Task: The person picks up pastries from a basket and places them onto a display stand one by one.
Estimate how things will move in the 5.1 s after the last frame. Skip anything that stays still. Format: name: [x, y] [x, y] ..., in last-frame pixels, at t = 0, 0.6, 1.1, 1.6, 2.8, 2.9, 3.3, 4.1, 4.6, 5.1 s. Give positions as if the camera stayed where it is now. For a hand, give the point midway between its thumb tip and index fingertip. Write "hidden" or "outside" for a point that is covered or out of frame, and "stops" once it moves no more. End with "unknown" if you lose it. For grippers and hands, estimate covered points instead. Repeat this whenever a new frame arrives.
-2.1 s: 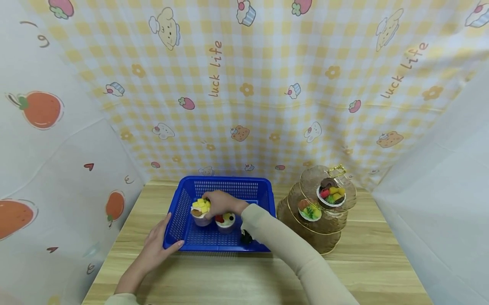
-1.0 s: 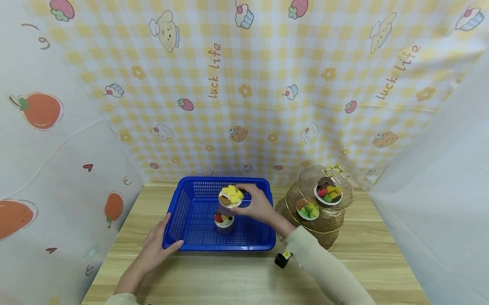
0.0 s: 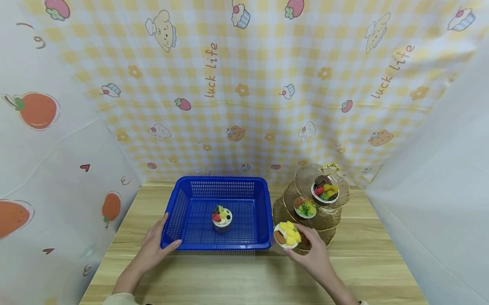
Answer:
cupcake with yellow mango topping: [287, 238] [296, 241] [295, 233] [294, 230] [295, 227] stops
right hand: [286, 238] [297, 243] [296, 237] [296, 234] [295, 229] [294, 230] [297, 232] [303, 246] [280, 228] [247, 211]

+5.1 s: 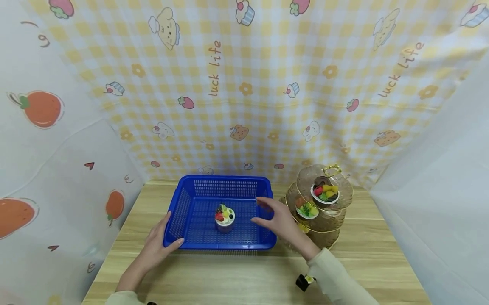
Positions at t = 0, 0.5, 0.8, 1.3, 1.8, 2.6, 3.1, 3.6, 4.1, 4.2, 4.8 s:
white cream cupcake with strawberry and blueberry: [225, 219] [225, 219] [225, 219] [225, 218] [224, 218] [220, 207] [221, 202] [237, 208] [264, 220] [267, 223] [288, 250]
right hand: [250, 211] [225, 201] [221, 204] [221, 215] [221, 218] [218, 207] [219, 200] [236, 207] [263, 219] [267, 223] [288, 251]

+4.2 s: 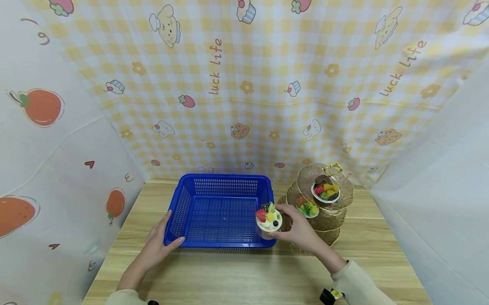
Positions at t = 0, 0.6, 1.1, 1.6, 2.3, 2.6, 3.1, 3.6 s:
white cream cupcake with strawberry and blueberry: [268, 222] [289, 249] [317, 256] [327, 246] [325, 235] [325, 233] [322, 227] [321, 226]
right hand: [268, 222] [288, 250] [317, 256] [328, 246] [327, 234] [325, 233] [321, 228] [320, 227]

